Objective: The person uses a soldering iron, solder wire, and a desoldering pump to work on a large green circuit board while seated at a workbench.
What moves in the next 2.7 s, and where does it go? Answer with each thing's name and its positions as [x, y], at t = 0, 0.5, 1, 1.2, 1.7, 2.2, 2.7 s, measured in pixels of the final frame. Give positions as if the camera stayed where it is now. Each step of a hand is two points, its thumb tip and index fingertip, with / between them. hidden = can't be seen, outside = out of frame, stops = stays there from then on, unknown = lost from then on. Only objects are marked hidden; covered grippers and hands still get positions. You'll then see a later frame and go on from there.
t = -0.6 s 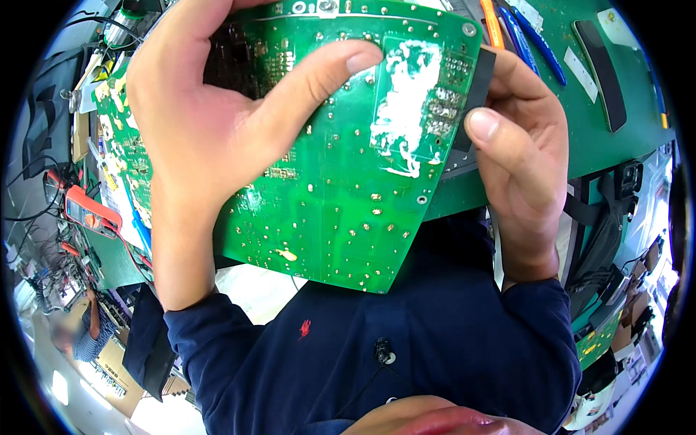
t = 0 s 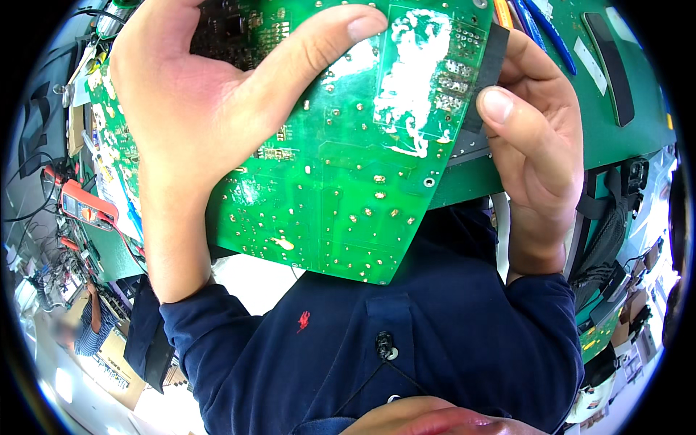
right hand: [498, 97]/[459, 25] [516, 118]/[463, 21] [488, 100]/[450, 25] [498, 91]/[455, 26] [489, 91]/[452, 28] [516, 93]/[460, 22] [527, 92]/[465, 18]

